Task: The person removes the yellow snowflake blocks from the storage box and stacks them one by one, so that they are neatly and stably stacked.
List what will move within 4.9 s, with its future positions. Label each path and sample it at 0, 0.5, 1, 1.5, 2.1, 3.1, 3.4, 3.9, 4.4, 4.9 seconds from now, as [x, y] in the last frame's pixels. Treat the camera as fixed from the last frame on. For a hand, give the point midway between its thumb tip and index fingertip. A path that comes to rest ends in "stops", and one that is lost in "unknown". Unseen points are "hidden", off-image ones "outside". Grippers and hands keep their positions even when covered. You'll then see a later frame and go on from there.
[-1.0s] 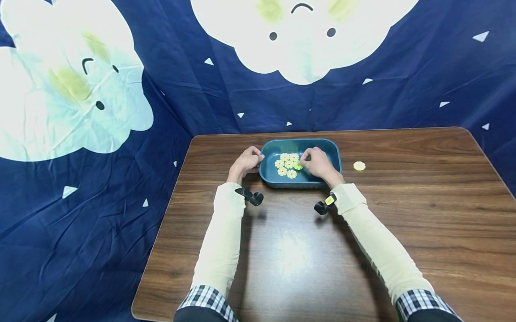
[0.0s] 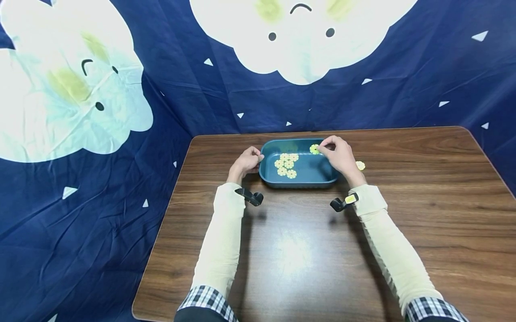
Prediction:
yellow snowflake block: [314, 149] [329, 146] [343, 146] [354, 152] [360, 164] stops
right hand: [314, 146] [329, 144] [342, 145] [354, 150] [361, 161] [361, 163] [361, 162] [364, 152] [353, 146] [336, 144]

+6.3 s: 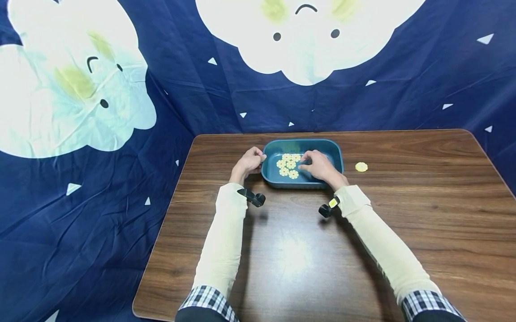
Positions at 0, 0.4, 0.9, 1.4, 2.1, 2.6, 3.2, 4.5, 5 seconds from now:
yellow snowflake block: [293, 174] [293, 174] [293, 174] [296, 174] [300, 165] [308, 158] [325, 153] [357, 157] [364, 163]
right hand: [294, 164] [290, 171] [287, 174] [292, 173] [296, 163] [305, 156] [324, 151] [357, 155] [363, 161]

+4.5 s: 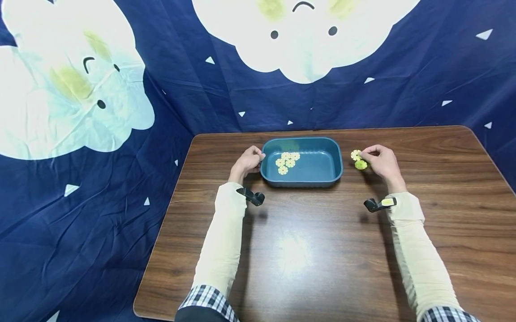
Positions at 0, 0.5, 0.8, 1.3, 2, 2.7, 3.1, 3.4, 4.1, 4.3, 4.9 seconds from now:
right hand: [356, 153] [362, 159] [363, 162] [362, 161] [362, 161] [361, 147] [351, 142] [339, 141] [310, 145] [302, 149] [290, 157]

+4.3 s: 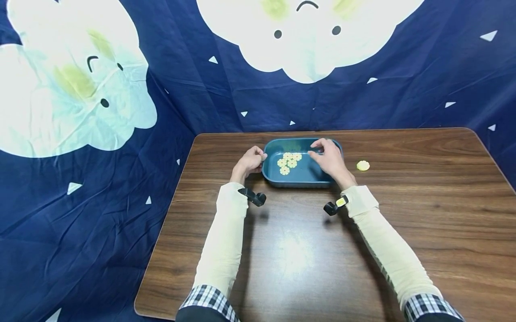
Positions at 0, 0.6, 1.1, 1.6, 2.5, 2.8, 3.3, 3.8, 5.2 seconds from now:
yellow snowflake block: [292, 163] [292, 163] [292, 163] [292, 164] [295, 165] [297, 162] [306, 155] [321, 149] [363, 157]
right hand: [305, 149] [292, 157] [288, 162] [287, 163] [294, 163] [295, 160] [304, 154] [321, 148] [365, 157]

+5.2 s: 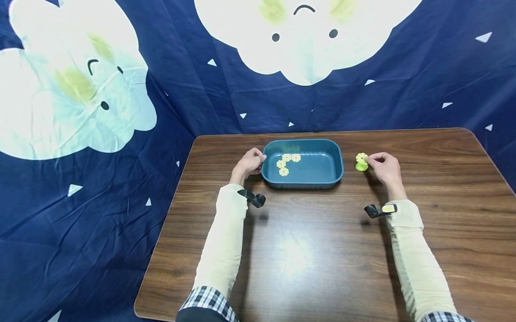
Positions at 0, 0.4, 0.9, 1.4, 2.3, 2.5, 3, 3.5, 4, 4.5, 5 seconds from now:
right hand: [363, 157] [365, 164] [365, 164] [365, 164] [363, 149] [357, 147] [332, 145] [308, 149] [292, 158] [283, 165] [280, 170]

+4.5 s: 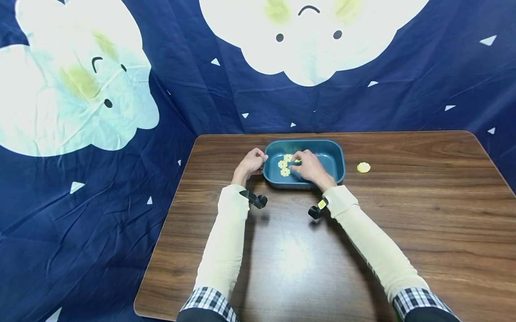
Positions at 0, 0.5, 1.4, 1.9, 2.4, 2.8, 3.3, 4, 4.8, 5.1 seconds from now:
yellow snowflake block: [285, 172] [285, 172] [286, 172] [290, 165] [300, 158] [312, 153] [333, 151] [355, 154] [366, 165] [366, 165]
right hand: [284, 165] [282, 170] [283, 170] [286, 164] [298, 155] [312, 151] [334, 149] [356, 153] [367, 164] [367, 164]

